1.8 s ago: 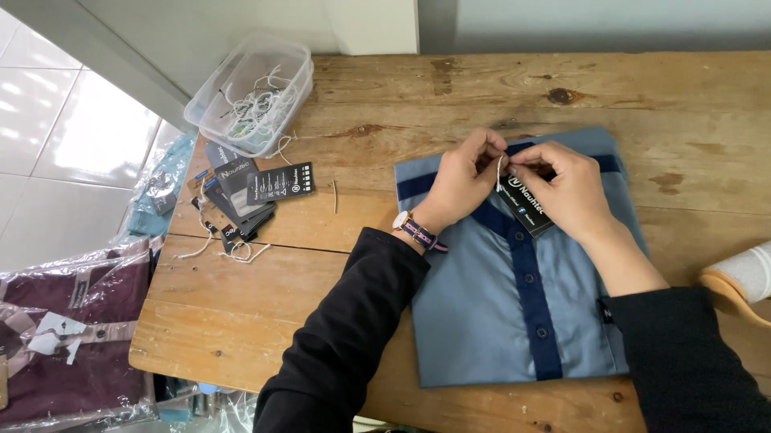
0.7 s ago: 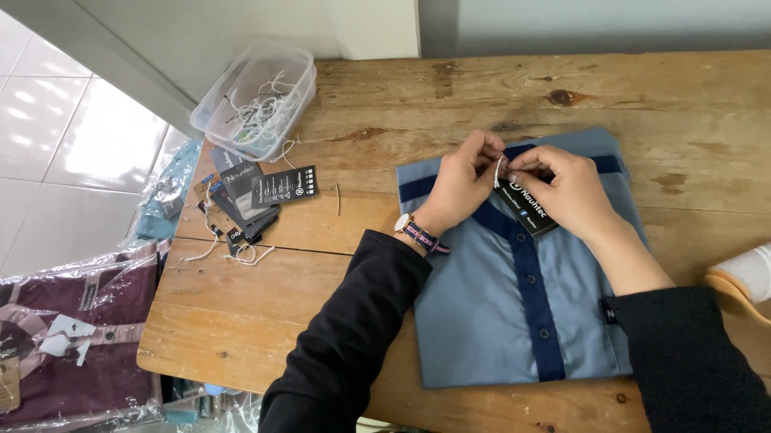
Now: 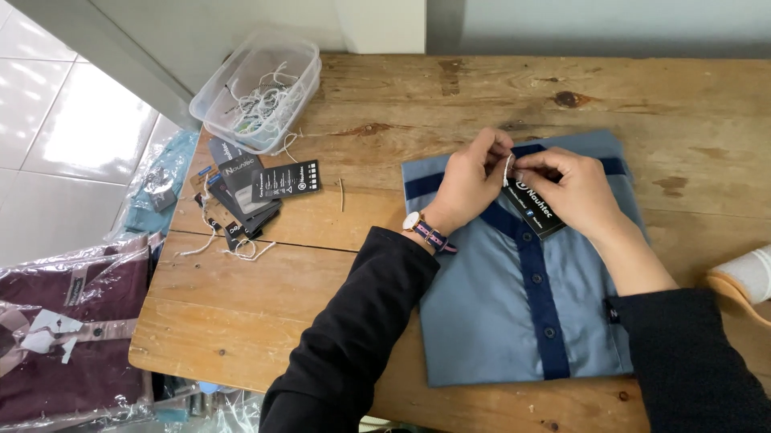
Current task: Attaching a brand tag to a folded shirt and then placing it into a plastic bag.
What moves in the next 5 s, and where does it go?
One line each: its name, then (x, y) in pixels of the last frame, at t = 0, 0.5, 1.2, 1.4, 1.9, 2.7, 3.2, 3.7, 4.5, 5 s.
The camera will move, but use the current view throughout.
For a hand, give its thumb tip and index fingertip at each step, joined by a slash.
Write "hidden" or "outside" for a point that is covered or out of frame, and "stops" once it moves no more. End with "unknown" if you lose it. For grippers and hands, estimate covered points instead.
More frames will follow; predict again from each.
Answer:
left hand: (506, 157)/(509, 144) (509, 158)/(512, 136) (507, 163)/(514, 131) (509, 162)/(511, 132) (507, 159)/(510, 153) (499, 150)/(504, 146) (498, 154)/(500, 150) (502, 177)/(504, 173) (496, 165)/(503, 153) (491, 174)/(503, 167)

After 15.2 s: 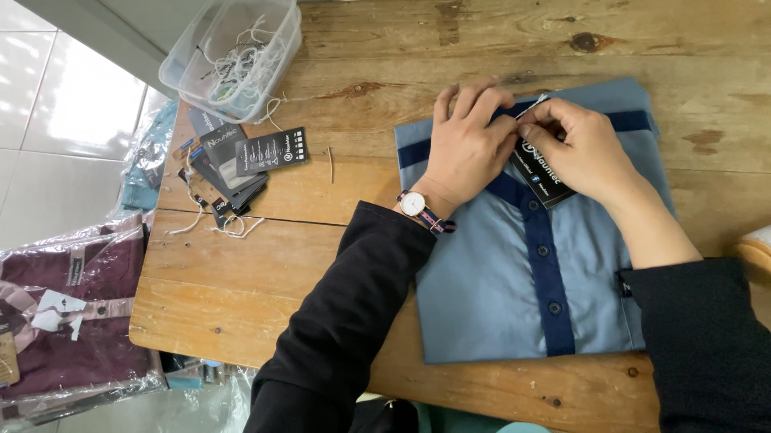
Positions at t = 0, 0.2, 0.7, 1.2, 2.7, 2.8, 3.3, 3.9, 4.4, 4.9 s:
left hand: (515, 123)/(507, 131) (515, 121)/(506, 132) (505, 135)/(501, 139) (496, 138)/(492, 139) (497, 145)/(500, 148) (516, 139)/(517, 146) (517, 135)/(530, 118) (522, 131)/(529, 128) (522, 128)/(527, 127) (515, 127)/(518, 119)
right hand: (524, 127)/(524, 130) (525, 127)/(523, 129) (525, 132)/(521, 131) (536, 127)/(531, 123) (538, 132)/(534, 126) (539, 132)/(534, 126) (536, 128)/(534, 122) (530, 131)/(534, 119) (528, 133)/(523, 111) (531, 135)/(528, 125)

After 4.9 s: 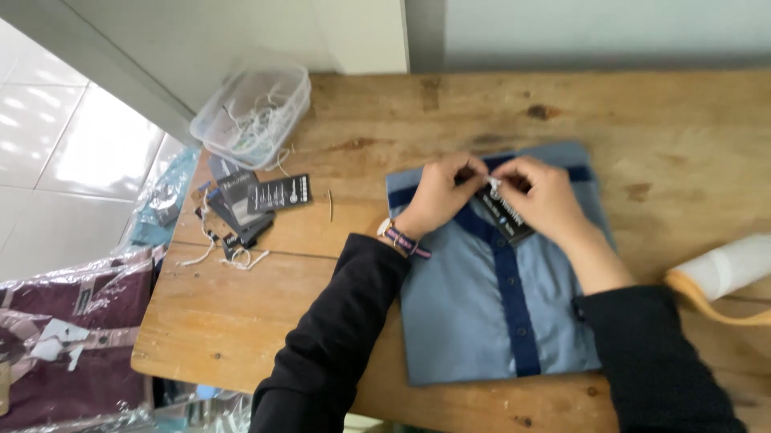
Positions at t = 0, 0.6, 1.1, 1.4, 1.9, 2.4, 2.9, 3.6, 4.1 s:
left hand: (485, 177)/(486, 170) (477, 180)/(476, 177) (479, 180)/(480, 178) (479, 178)/(477, 180) (477, 175)/(475, 180) (478, 172)/(479, 179) (476, 176)/(472, 181) (466, 183)/(462, 189) (466, 183)/(467, 181)
right hand: (499, 183)/(495, 176) (488, 193)/(489, 192) (496, 185)/(488, 176) (494, 186)/(488, 175) (492, 184)/(491, 177) (492, 179)/(490, 170) (491, 182)/(490, 175) (496, 181)/(497, 177) (502, 180)/(505, 178)

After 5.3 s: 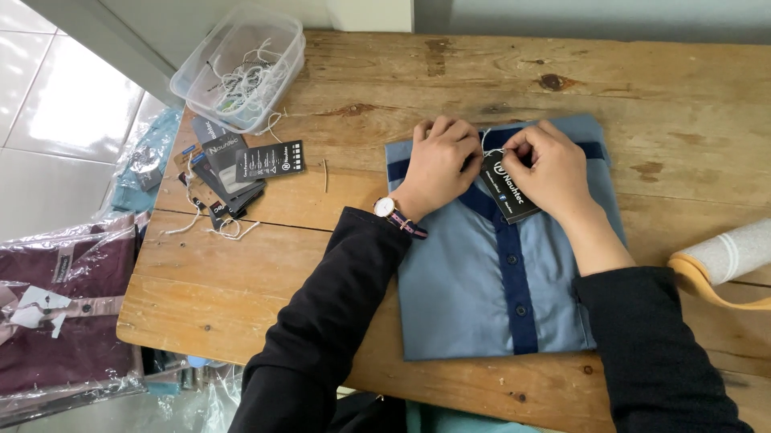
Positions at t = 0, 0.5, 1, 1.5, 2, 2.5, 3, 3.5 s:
left hand: (480, 155)/(473, 158) (469, 162)/(462, 166) (470, 169)/(478, 137) (474, 157)/(471, 159) (476, 154)/(468, 158) (466, 158)/(467, 157) (482, 156)/(471, 122) (535, 262)/(511, 168)
right hand: (507, 154)/(511, 152) (501, 160)/(507, 157) (500, 159)/(506, 156) (499, 160)/(505, 156) (503, 154)/(510, 152) (511, 152)/(514, 150) (520, 146)/(520, 133) (558, 128)/(566, 106)

